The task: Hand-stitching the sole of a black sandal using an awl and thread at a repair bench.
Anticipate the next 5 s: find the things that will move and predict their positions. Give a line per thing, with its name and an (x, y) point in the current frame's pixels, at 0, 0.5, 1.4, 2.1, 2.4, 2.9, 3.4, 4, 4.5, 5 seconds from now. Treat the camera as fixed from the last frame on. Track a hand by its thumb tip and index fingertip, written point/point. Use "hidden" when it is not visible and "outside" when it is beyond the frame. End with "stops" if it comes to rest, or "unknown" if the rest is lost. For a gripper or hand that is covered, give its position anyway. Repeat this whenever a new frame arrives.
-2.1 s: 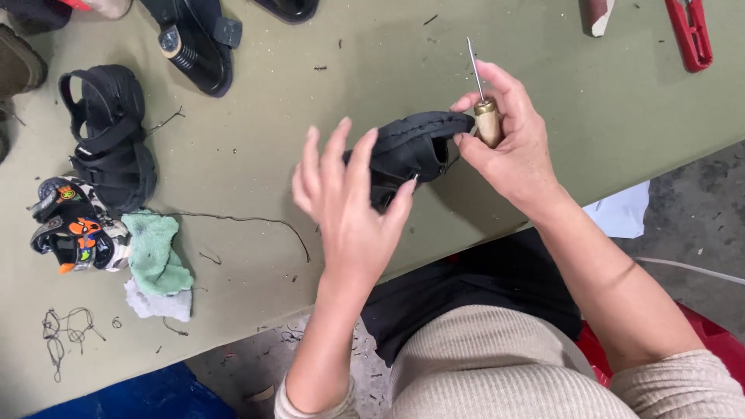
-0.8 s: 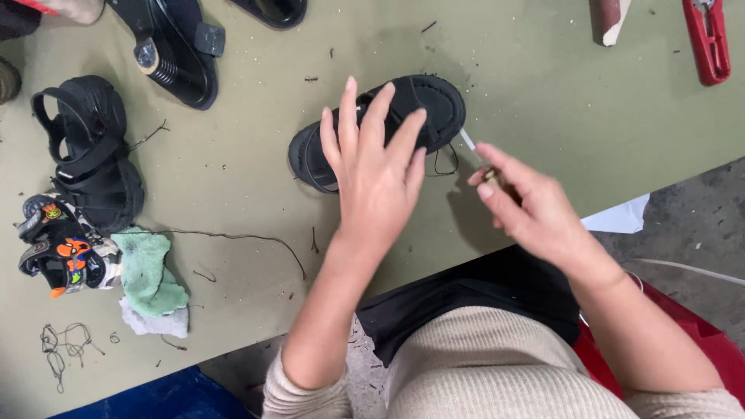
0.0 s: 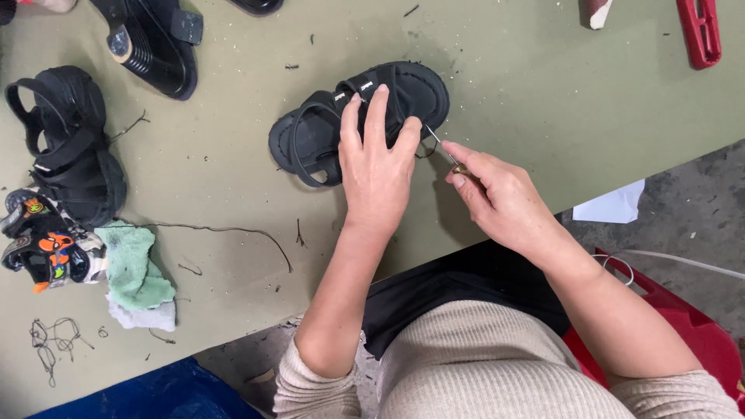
wooden-handled awl: (458, 169) (458, 176) (452, 169) (527, 167) (466, 121) (508, 155) (466, 127) (479, 266) (470, 182) (468, 94)
black stitching thread: (427, 152) (430, 154) (425, 149) (439, 152) (430, 144) (442, 184) (437, 173) (432, 205) (427, 216) (427, 216)
left hand: (406, 123)/(407, 123) (403, 131)/(403, 132) (404, 128)/(403, 132) (399, 129)/(409, 130) (396, 130)/(403, 130) (381, 139)/(407, 124) (388, 143)/(404, 124) (408, 170)/(412, 125) (392, 143)/(416, 145) (381, 139)/(397, 131)
right hand: (458, 174)/(445, 146) (455, 182)/(445, 152) (452, 174)/(440, 146) (501, 186)/(506, 152) (433, 144)/(457, 139) (465, 181)/(494, 173) (433, 151)/(456, 143) (447, 285)/(463, 276) (462, 199)/(462, 158) (439, 115)/(456, 96)

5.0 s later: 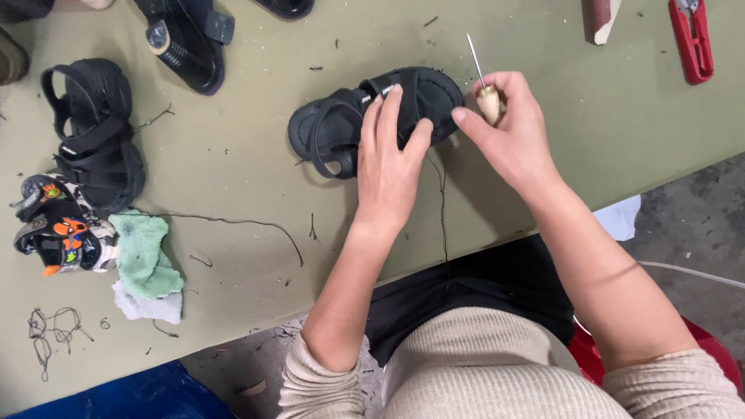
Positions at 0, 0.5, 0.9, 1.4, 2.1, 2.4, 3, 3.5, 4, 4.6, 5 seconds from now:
black strap sandal with white labels: (377, 120) (367, 120) (362, 154) (361, 160) (345, 45) (353, 45) (398, 140) (421, 137) (395, 81) (371, 29) (376, 0)
wooden-handled awl: (487, 93) (471, 85) (460, 106) (442, 140) (496, 116) (516, 127) (603, 51) (559, 16) (514, 40) (517, 64) (544, 35)
black stitching thread: (443, 207) (443, 207) (439, 206) (435, 216) (394, 138) outside (456, 105) (477, 173) (446, 172) (442, 161) (456, 139)
left hand: (401, 134)/(419, 125) (404, 154)/(418, 134) (378, 209)/(354, 179) (356, 223)/(329, 117) (371, 96)/outside (358, 128)/outside (336, 144)/(395, 116) (387, 103)/(421, 95) (402, 118)/(403, 83) (421, 107)/(404, 110) (456, 193)/(446, 188)
right hand: (458, 112)/(475, 94) (436, 110)/(467, 76) (437, 128)/(452, 96) (438, 140)/(434, 128) (466, 143)/(489, 78) (491, 157)/(505, 91) (521, 110)/(545, 18) (492, 56)/(517, 24) (478, 51)/(491, 49) (477, 59)/(494, 59) (499, 28)/(518, 33)

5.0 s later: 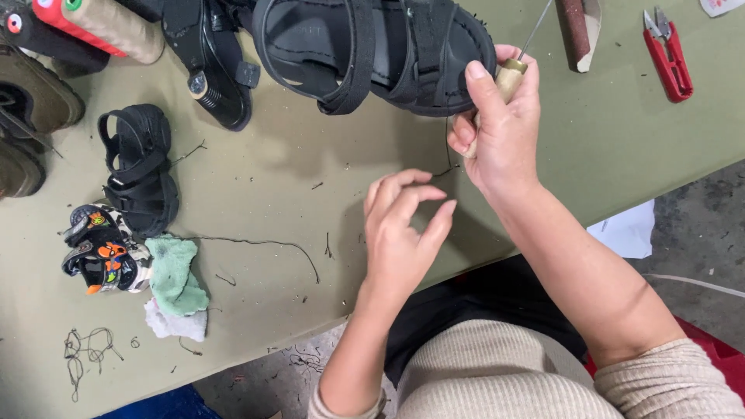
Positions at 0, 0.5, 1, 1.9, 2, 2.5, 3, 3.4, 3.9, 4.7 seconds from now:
black strap sandal with white labels: (375, 49) (379, 128) (387, 127) (389, 123) (389, 122) (389, 124) (389, 121) (390, 119) (391, 125) (389, 118)
wooden-handled awl: (513, 69) (473, 92) (484, 87) (553, 126) (525, 140) (476, 166) (472, 162) (485, 162) (492, 163) (495, 156)
black stitching thread: (448, 157) (435, 172) (447, 158) (531, 115) stops
left hand: (450, 203)/(441, 199) (406, 168)/(421, 97) (400, 147)/(424, 103) (418, 144)/(426, 104) (418, 137)/(428, 105) (422, 128)/(431, 115) (425, 124)/(431, 116) (427, 123)/(435, 112) (443, 133)/(443, 133) (419, 136)/(427, 115)
right hand: (475, 65)/(493, 68) (441, 103)/(459, 97) (462, 99)/(467, 91) (535, 138)/(553, 113) (514, 151)/(530, 116) (472, 176)/(462, 150) (470, 171)/(458, 150) (486, 170)/(473, 148) (495, 171)/(481, 143) (501, 165)/(486, 135)

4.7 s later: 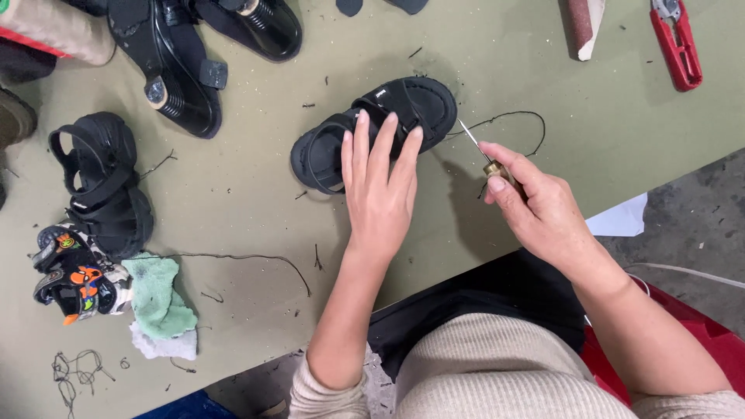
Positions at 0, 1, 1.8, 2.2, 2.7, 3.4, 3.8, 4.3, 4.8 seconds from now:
black strap sandal with white labels: (374, 133) (377, 141) (373, 140) (370, 134) (363, 122) (370, 133) stops
wooden-handled awl: (492, 168) (479, 160) (468, 170) (463, 180) (460, 170) (476, 167) (471, 170) (462, 191) (469, 188)
left hand: (409, 151)/(416, 129) (406, 137)/(434, 120) (395, 130)/(416, 121) (397, 151)/(411, 98) (400, 146)/(395, 60) (408, 154)/(409, 111) (406, 156)/(403, 130) (403, 151)/(400, 140) (404, 155)/(402, 138)
right hand: (499, 178)/(482, 145) (476, 177)/(477, 140) (468, 183)/(463, 149) (465, 194)/(455, 164) (464, 183)/(450, 153) (476, 178)/(465, 148) (473, 183)/(458, 153) (463, 202)/(446, 176) (471, 197)/(454, 171)

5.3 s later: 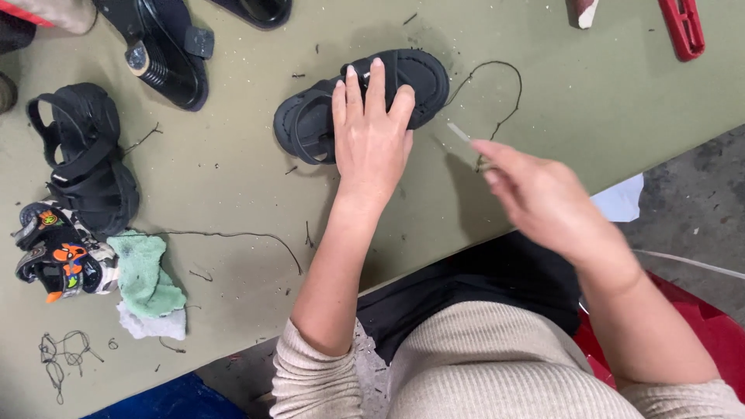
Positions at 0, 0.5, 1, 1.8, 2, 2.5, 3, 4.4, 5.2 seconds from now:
wooden-handled awl: (487, 161) (456, 155) (456, 156) (454, 157) (452, 155) (455, 153) (440, 138) (522, 110) (458, 98)
left hand: (386, 119)/(400, 99) (403, 129)/(405, 92) (401, 130)/(404, 94) (400, 129)/(405, 94) (402, 130)/(405, 94) (400, 129)/(405, 94) (399, 134)/(406, 96) (392, 121)/(401, 126) (393, 119)/(399, 121)
right hand: (492, 179)/(474, 143) (466, 168)/(453, 138) (462, 168)/(451, 138) (463, 171)/(450, 140) (461, 169)/(449, 137) (471, 180)/(443, 139) (460, 151)/(452, 156) (534, 115)/(597, 94) (451, 98)/(457, 65)

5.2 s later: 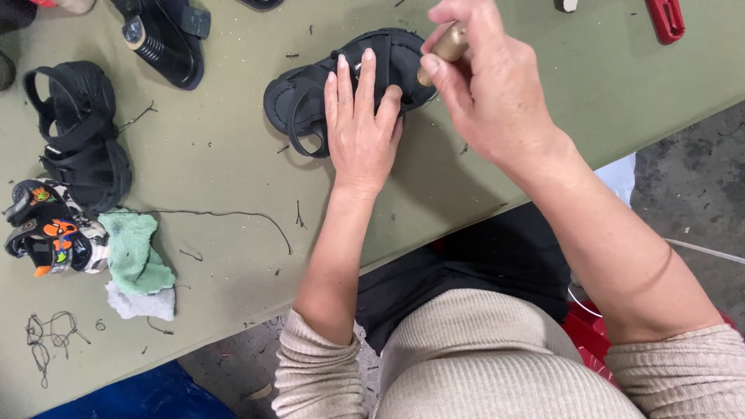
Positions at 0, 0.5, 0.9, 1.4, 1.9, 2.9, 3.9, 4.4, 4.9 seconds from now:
black strap sandal with white labels: (352, 88) (352, 88) (352, 89) (352, 88) (355, 85) (351, 80) (342, 61) (346, 66) (349, 76)
wooden-handled awl: (440, 56) (417, 48) (403, 55) hidden hidden (465, 140) (437, 107) (437, 117) (446, 122)
left hand: (382, 94)/(388, 94) (389, 96)/(391, 88) (383, 96)/(391, 85) (380, 95)/(390, 78) (385, 110)/(394, 70) (393, 106)/(387, 63) (381, 68)/(386, 22) (387, 83)/(386, 36) (393, 98)/(390, 52)
right hand: (434, 58)/(438, 20) (416, 62)/(402, 24) (404, 69)/(390, 32) (405, 83)/(376, 62) (399, 51)/(387, 17) (468, 150)/(453, 124) (438, 117)/(428, 84) (440, 128)/(430, 92) (449, 136)/(439, 99)

